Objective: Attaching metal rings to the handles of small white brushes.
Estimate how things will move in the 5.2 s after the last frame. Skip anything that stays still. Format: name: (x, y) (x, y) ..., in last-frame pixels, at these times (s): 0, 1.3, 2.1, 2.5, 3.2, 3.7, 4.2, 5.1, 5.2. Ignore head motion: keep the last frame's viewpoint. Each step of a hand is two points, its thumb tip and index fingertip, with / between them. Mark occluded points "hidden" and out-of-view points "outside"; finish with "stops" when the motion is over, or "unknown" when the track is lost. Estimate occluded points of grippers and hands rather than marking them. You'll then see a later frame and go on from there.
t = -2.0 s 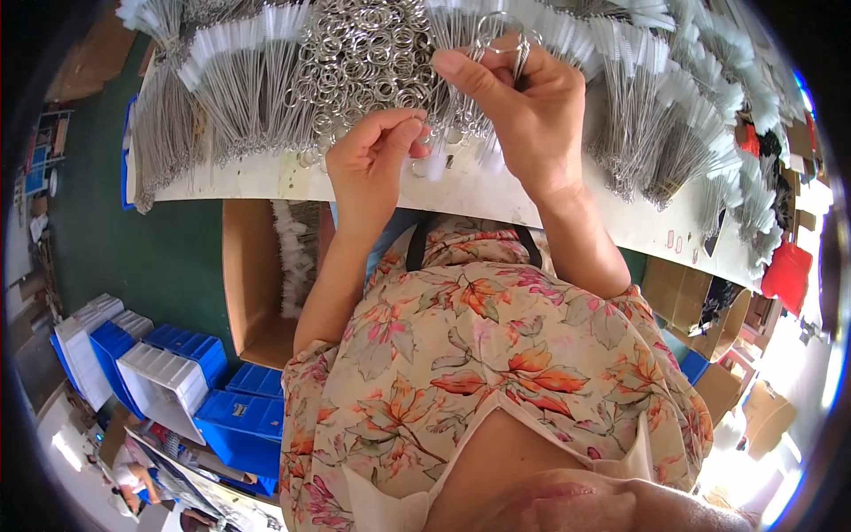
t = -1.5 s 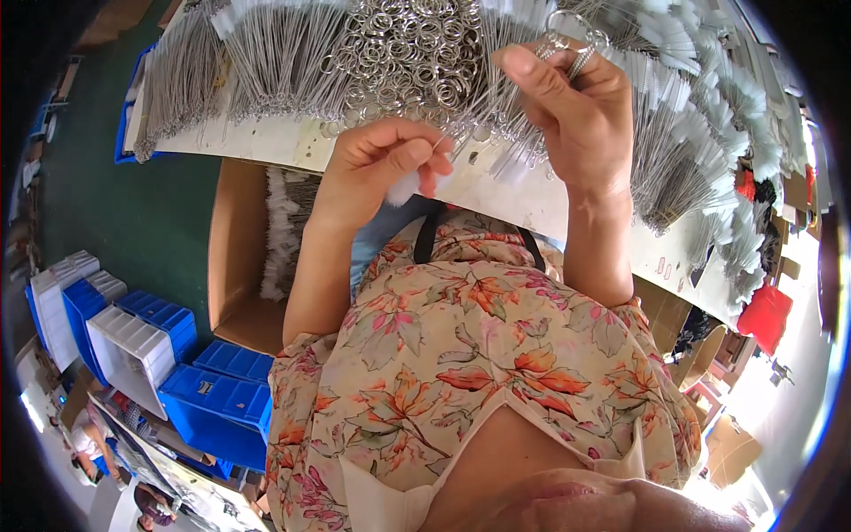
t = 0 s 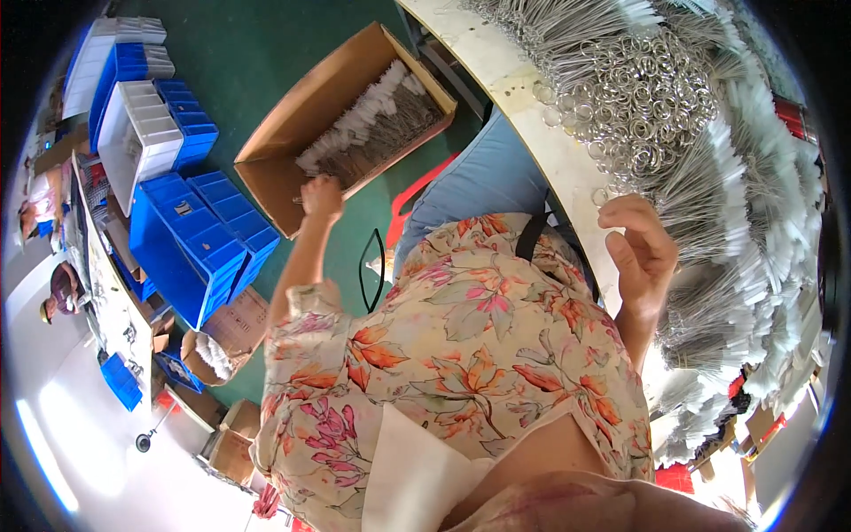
bunch of large white brushes: hidden hidden hidden hidden (794, 289) (802, 312) (801, 247) (694, 252) (670, 261)
right hand: (607, 240)/(608, 219) (757, 155)/(756, 146) (766, 144)/(765, 142) unknown

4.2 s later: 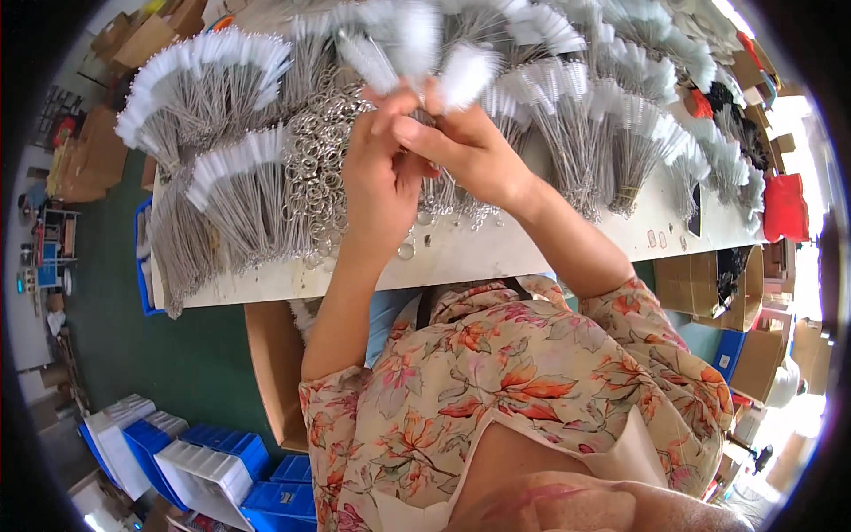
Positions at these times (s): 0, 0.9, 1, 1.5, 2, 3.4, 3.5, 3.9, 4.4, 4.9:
bunch of large white brushes: (419, 73) (437, 206) (441, 233) (512, 269) (549, 238) (443, 206) (444, 207) (440, 220) (477, 237) (477, 237)
metal ring: hidden hidden hidden hidden hidden (380, 205) (379, 204) (388, 212) (411, 267) (411, 267)
left hand: (424, 137)/(418, 111) (387, 222)/(315, 151) (436, 253)/(386, 159) (463, 274)/(461, 262) (337, 154)/(340, 148) (393, 212)/(388, 175) (394, 211)/(389, 174) (393, 200)/(397, 174) (277, 183)/(268, 190) (195, 184)/(190, 178)
right hand: (396, 138)/(382, 126) (406, 207)/(397, 214) (403, 239)/(396, 236) (482, 267)/(489, 278) (478, 247)/(479, 245) (421, 191)/(409, 197) (420, 192)/(408, 199) (423, 227)/(415, 219) (446, 166)/(445, 158) (499, 62)/(495, 64)

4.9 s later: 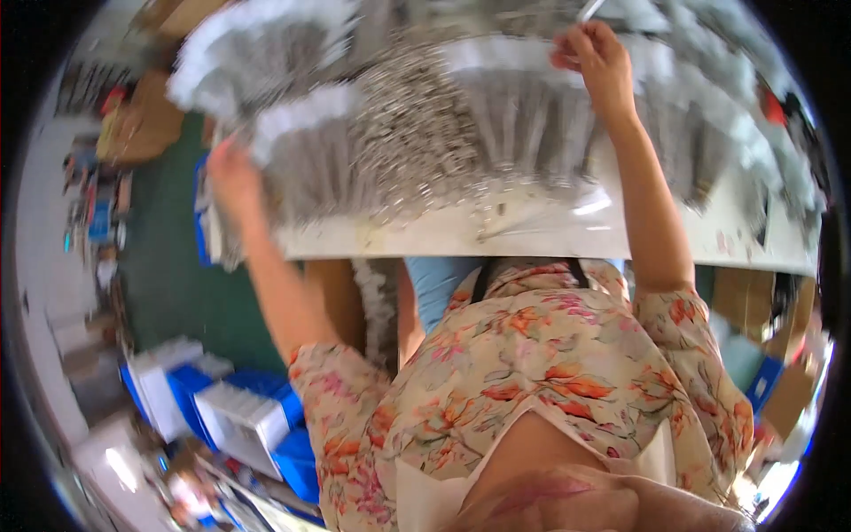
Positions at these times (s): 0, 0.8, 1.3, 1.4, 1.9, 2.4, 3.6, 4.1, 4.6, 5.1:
bunch of large white brushes: (552, 213) (552, 213) (552, 213) (552, 213) (552, 213) (552, 213) (549, 215) (545, 221) (523, 202) (518, 191)
metal ring: (476, 237) (476, 237) (476, 237) (476, 237) (476, 237) hidden (476, 230) (484, 216) (519, 181) (535, 154)
bunch of thin white brushes: (582, 19) (677, 74) (752, 161) (752, 168) (745, 117) (493, 259) (680, 259) (554, 224) (556, 179) (561, 176)
left hand: (257, 143)/(251, 138) (196, 174)/(195, 177) (220, 160)/(227, 152) (235, 153)/(246, 147) (452, 77)/(471, 70) (528, 144)/(532, 133) (476, 233)/(468, 234) (465, 214)/(479, 199) (499, 195)/(496, 151) (509, 151)/(517, 124)
right hand: (579, 37)/(575, 38) (685, 84)/(683, 81) (752, 162)/(754, 161) (750, 167)/(752, 167) (776, 102)/(760, 96) (570, 115)/(544, 107) (637, 238)/(635, 236) (517, 228)/(509, 223) (539, 172)/(522, 178) (543, 174)/(535, 171)

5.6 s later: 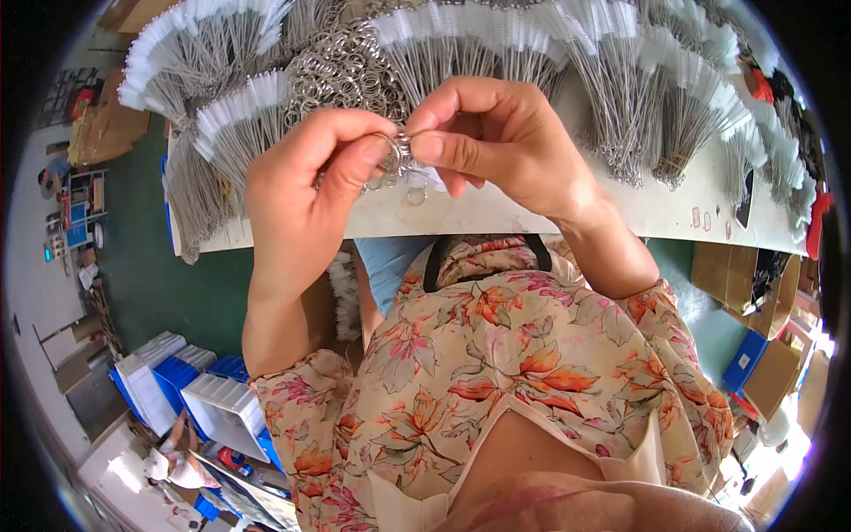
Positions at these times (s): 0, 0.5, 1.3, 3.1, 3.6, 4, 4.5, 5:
bunch of large white brushes: (419, 173) (339, 221) (258, 294) hidden hidden hidden hidden hidden
metal ring: (388, 153) (306, 176) (214, 252) hidden hidden hidden hidden hidden
bunch of thin white brushes: (428, 160) (335, 218) (254, 298) hidden hidden hidden hidden hidden
left hand: (371, 134)/(383, 112) (271, 171)/(291, 161) (193, 248)/(209, 239) (246, 278)/(241, 273) (177, 43)/(169, 46) (148, 45)/(146, 46) (259, 11)/(249, 16) (266, 3)/(252, 10)
right hand: (422, 145)/(414, 145) (337, 198)/(332, 187) (228, 247)/(231, 232) (364, 231)/(362, 238) outside outside unknown

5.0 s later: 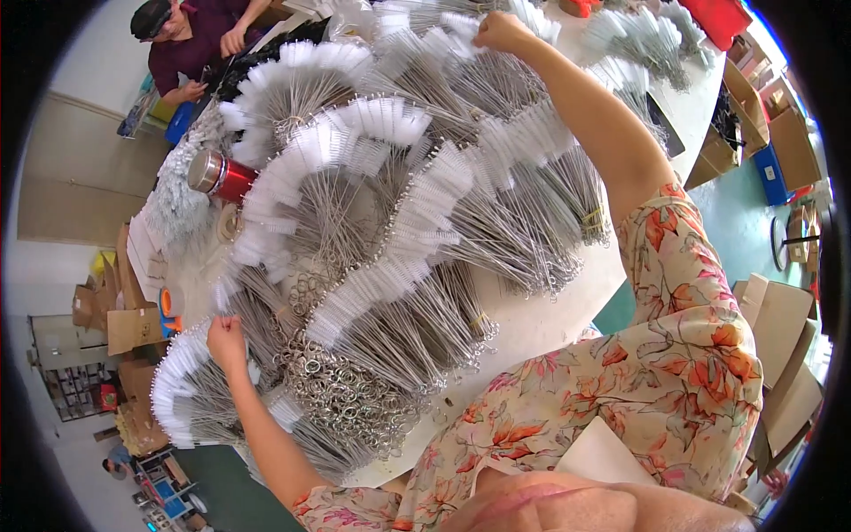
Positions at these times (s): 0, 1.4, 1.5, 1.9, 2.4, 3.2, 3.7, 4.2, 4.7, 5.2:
bunch of large white brushes: (472, 33) (331, 208) (322, 266) (330, 424) (435, 365) (535, 279) (448, 365) (440, 391) (441, 380) (412, 408)
metal ring: hidden hidden hidden hidden hidden (376, 369) (366, 390) (394, 402) (394, 421) (385, 415)
left hand: (236, 316)/(231, 324) (262, 348)/(274, 336) (281, 365)/(294, 347) (337, 405)/(331, 404) (414, 418)/(350, 419) (384, 371)/(377, 370) (360, 394)/(366, 388) (382, 406)/(387, 396) (399, 425)/(379, 414) (388, 420)/(369, 414)
right hand: (474, 39)/(484, 36) (345, 223)/(315, 221) (302, 286)/(300, 302) (354, 407)/(332, 400) (413, 378)/(416, 377) (495, 325)/(497, 321) (417, 375)/(419, 373) (415, 419)/(407, 415) (423, 420)/(414, 423) (393, 421)/(391, 418)

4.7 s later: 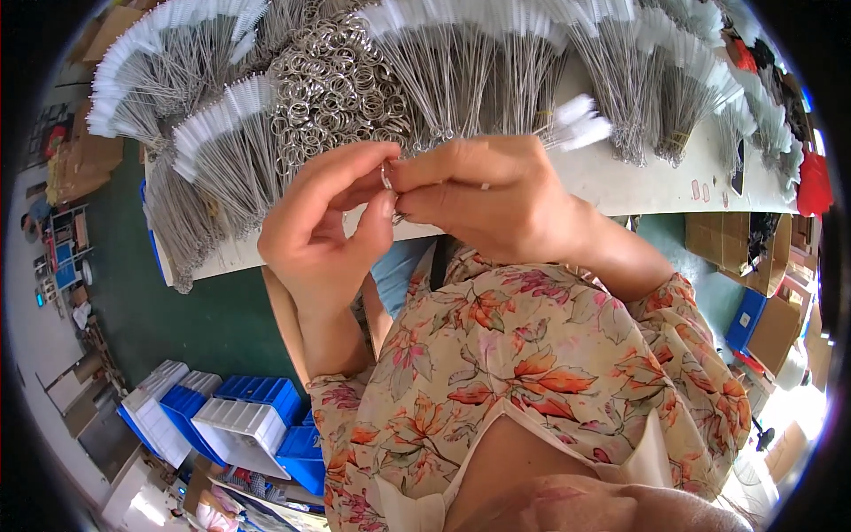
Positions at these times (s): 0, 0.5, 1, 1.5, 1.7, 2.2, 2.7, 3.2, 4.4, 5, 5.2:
bunch of large white brushes: (519, 153) (453, 159) (458, 162) (453, 168) (452, 168) (450, 169) (444, 183) (439, 197) (461, 193) (503, 181) (484, 187)
metal ring: (387, 177) (382, 154) (389, 162) (386, 162) (392, 162) (388, 166) (370, 168) (374, 177) (382, 185) (344, 211) (339, 213)
left hand: (385, 193)/(376, 144) (375, 171)/(360, 131) (378, 179)/(363, 132) (378, 177)/(365, 139) (381, 179)/(376, 137) (379, 183)/(375, 143) (363, 184)/(350, 142) (363, 193)/(353, 153) (371, 196)/(366, 160) (343, 225)/(304, 188) (339, 227)/(303, 188)
right hand: (429, 209)/(420, 201) (403, 160)/(391, 165) (415, 165)/(405, 172) (415, 148)/(403, 165) (412, 155)/(404, 169) (405, 157)/(394, 166) (402, 187)/(397, 185) (405, 170)/(394, 173) (416, 189)/(411, 190) (441, 220)/(426, 205) (428, 217)/(412, 202)

